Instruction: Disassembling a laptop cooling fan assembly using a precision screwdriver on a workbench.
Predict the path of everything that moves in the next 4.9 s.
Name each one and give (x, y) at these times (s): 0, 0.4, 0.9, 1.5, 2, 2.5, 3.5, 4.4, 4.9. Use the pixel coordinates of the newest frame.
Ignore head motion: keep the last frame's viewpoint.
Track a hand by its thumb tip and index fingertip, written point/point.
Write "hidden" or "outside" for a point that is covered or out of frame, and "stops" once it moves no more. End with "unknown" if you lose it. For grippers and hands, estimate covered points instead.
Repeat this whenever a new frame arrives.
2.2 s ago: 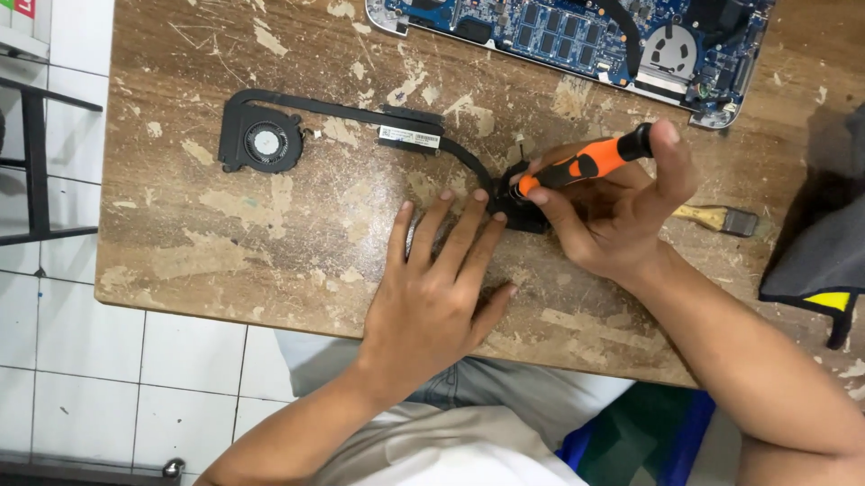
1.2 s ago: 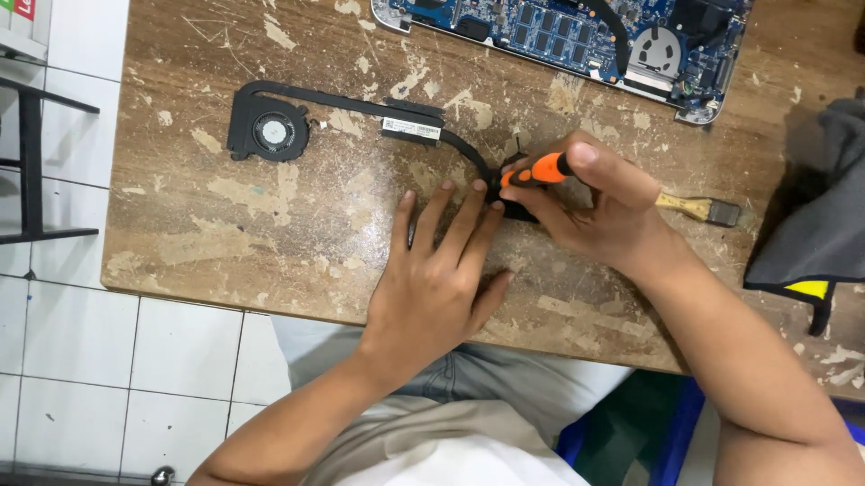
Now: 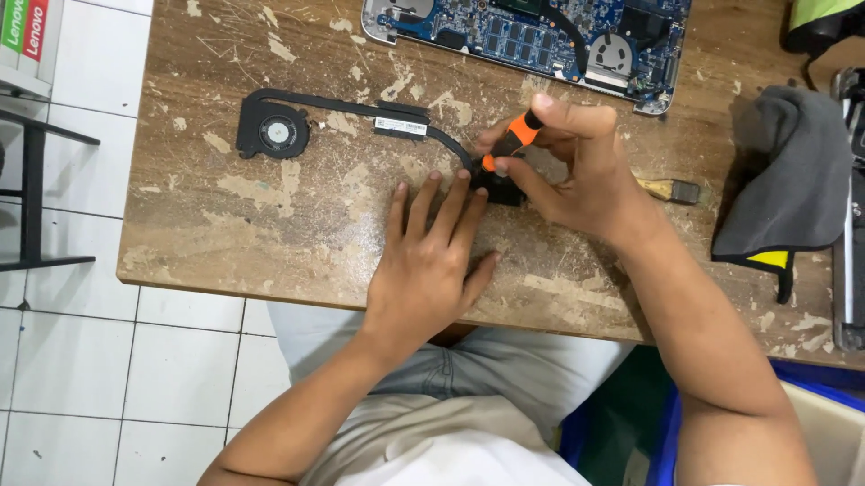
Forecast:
orange and black precision screwdriver: (511, 140) (509, 147) (506, 142) (503, 143) (515, 143) (506, 139) (502, 145) (646, 80) (630, 68)
left hand: (497, 254)/(481, 193) (498, 252)/(481, 193) (498, 253)/(480, 195) (498, 254)/(482, 195) (499, 255)/(483, 195) (503, 255)/(508, 196) (497, 258)/(506, 202) (520, 258)/(506, 194) (520, 258)/(507, 192)
right hand: (500, 163)/(539, 108) (491, 172)/(535, 109) (488, 173)/(527, 115) (487, 174)/(529, 115) (490, 168)/(537, 115) (497, 170)/(526, 109) (480, 178)/(514, 118) (591, 95)/(704, 59) (587, 86)/(682, 47)

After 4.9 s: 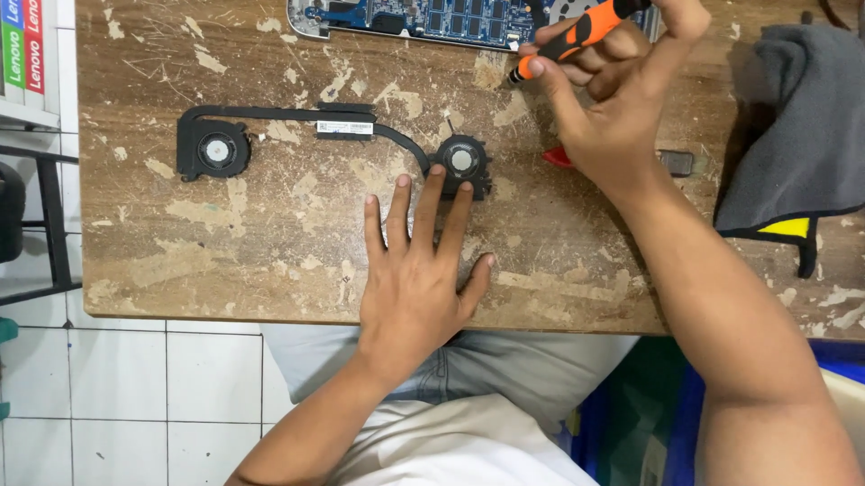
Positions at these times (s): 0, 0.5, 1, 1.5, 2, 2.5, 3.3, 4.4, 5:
orange and black precision screwdriver: (578, 35) (561, 76) (536, 104) (526, 111) (531, 111) (534, 115) (529, 129) (555, 98) (565, 75)
left hand: (490, 258)/(467, 188) (470, 246)/(443, 197) (456, 210)/(449, 194) (461, 212)/(455, 204) (458, 210)/(452, 201) (453, 204)/(447, 199) (452, 206)/(447, 204) (471, 230)/(469, 162) (472, 187)/(463, 156)
right hand: (539, 60)/(628, 4) (521, 98)/(619, 24) (499, 139)/(582, 37) (491, 148)/(567, 44) (496, 139)/(580, 42) (496, 150)/(593, 55) (485, 170)/(581, 71) (516, 130)/(618, 21) (522, 114)/(622, 25)

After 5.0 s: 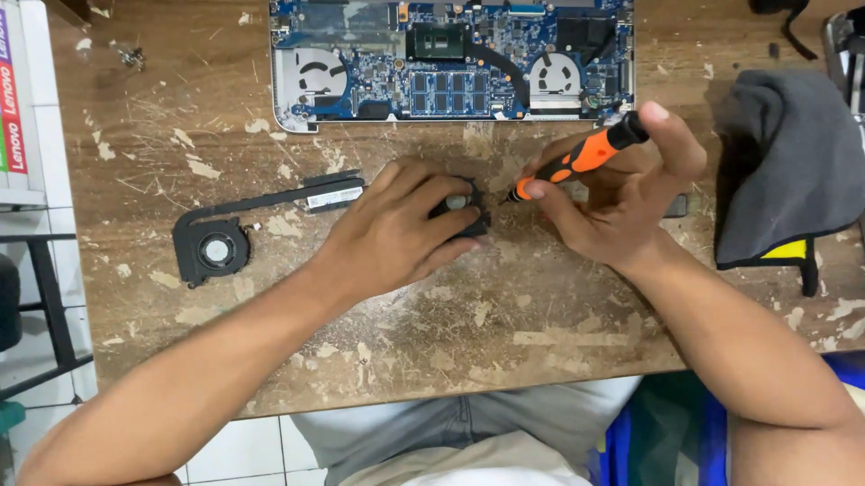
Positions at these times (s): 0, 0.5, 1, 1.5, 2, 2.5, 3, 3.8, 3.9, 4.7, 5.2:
orange and black precision screwdriver: (578, 159) (557, 167) (551, 167) (545, 170) (525, 193) (513, 191) (505, 189) (525, 179) (527, 185) (524, 182) (599, 130)
black dual-fan laptop cooling assembly: (320, 189) (330, 166) stops
left hand: (483, 248)/(470, 215) (437, 221)/(477, 213) (432, 219)/(478, 210) (440, 222)/(477, 210) (452, 225)/(476, 211) (466, 234)/(475, 217) (468, 237)/(472, 221) (461, 234)/(471, 221) (459, 233)/(472, 219) (472, 233)/(471, 221) (483, 233)/(479, 212)
right hand: (532, 186)/(641, 128) (516, 193)/(607, 151) (514, 193)/(597, 147) (508, 199)/(587, 150) (504, 209)/(553, 174) (503, 216)/(526, 176) (491, 216)/(523, 166) (502, 216)/(552, 147) (505, 211)/(550, 151) (495, 208)/(549, 146) (556, 148)/(659, 104)

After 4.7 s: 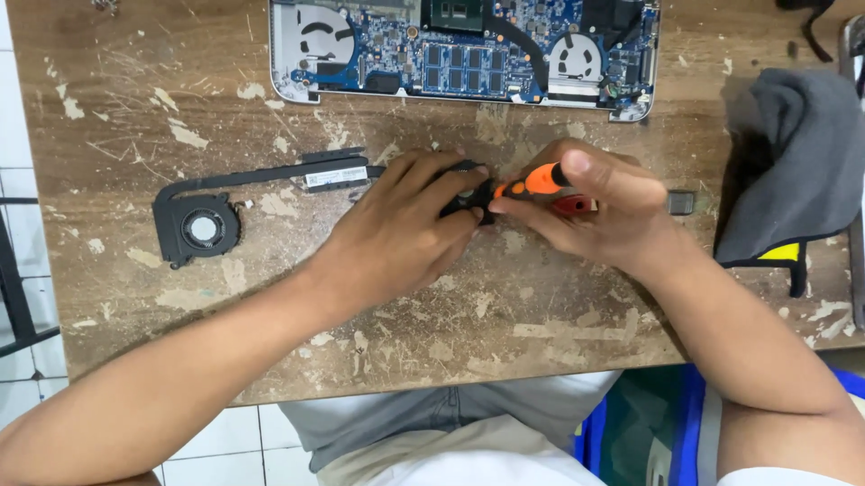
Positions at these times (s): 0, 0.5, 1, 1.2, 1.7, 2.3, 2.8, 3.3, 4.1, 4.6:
orange and black precision screwdriver: (532, 182) (608, 129) (599, 102) (597, 99) (598, 99) (570, 125) (576, 124) (579, 127) (601, 147) (593, 151)
left hand: (472, 231)/(472, 218) (485, 231)/(481, 211) (472, 226)/(485, 201) (477, 223)/(485, 196) (489, 253)/(490, 207) (478, 207)/(470, 189) (476, 208)/(468, 178) (471, 196)/(458, 151) (472, 208)/(467, 164) (472, 201)/(470, 187)
right hand: (499, 207)/(565, 149) (561, 145)/(673, 105) (551, 126)/(670, 70) (549, 120)/(661, 71) (553, 121)/(658, 76) (534, 147)/(642, 66) (536, 150)/(643, 67) (543, 146)/(663, 75) (558, 167)/(699, 124) (551, 173)/(686, 125)

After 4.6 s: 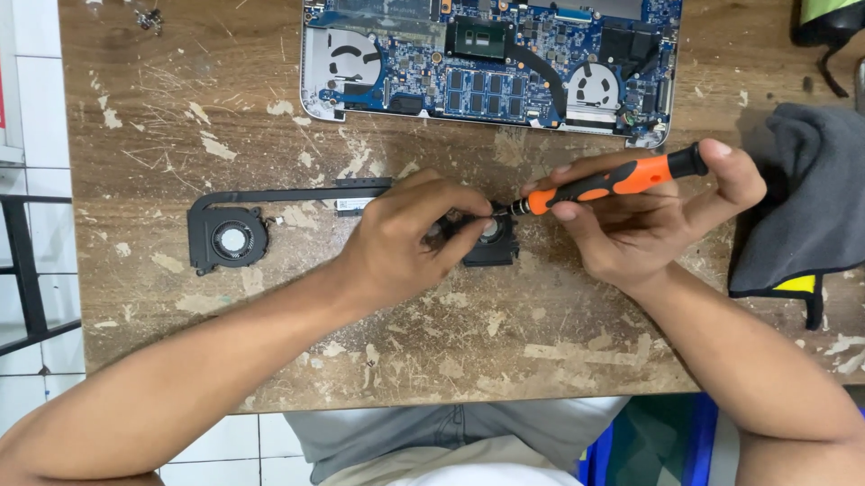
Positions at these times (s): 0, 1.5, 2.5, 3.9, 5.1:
orange and black precision screwdriver: (608, 184) (620, 189) (615, 188) (608, 197) (589, 187)
left hand: (486, 224)/(485, 212) (487, 220)/(477, 213) (483, 217)/(464, 217) (479, 214)/(467, 203) (471, 243)/(481, 237)
right hand: (566, 201)/(700, 165) (577, 201)/(717, 183) (569, 199)/(719, 174) (565, 207)/(646, 192) (553, 197)/(651, 181)

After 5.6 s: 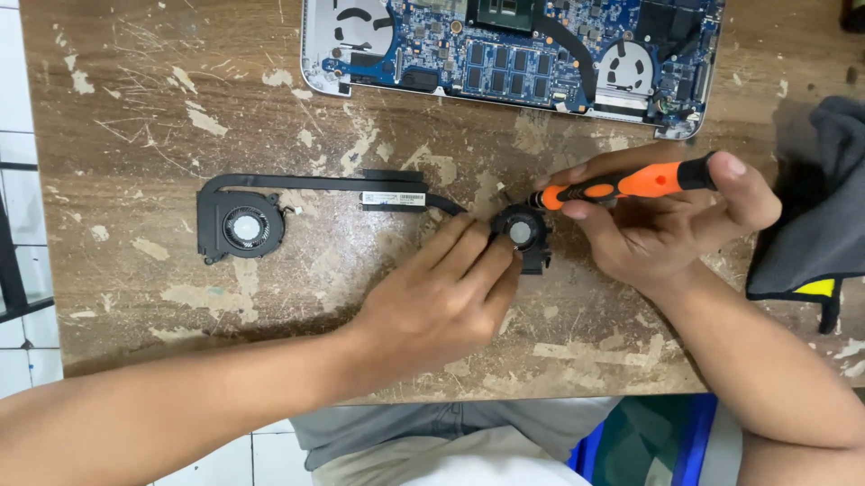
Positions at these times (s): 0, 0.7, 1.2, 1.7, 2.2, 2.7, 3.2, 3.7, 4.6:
orange and black precision screwdriver: (627, 185) (597, 197) (590, 200) (588, 204) (584, 207) (565, 214) (540, 210) (547, 215) (533, 204)
left hand: (496, 271)/(510, 256) (499, 297)/(510, 262) (498, 297)/(508, 269) (492, 289)/(507, 274) (492, 278)/(512, 272) (487, 283)/(504, 276) (495, 296)/(501, 279) (511, 314)/(506, 269) (516, 331)/(523, 255)
right hand: (575, 198)/(702, 183) (549, 220)/(665, 203) (541, 216)/(655, 210) (544, 221)/(656, 215) (540, 225)/(646, 220) (549, 230)/(515, 198) (526, 228)/(576, 207) (518, 236)/(586, 208) (510, 234)/(550, 191)

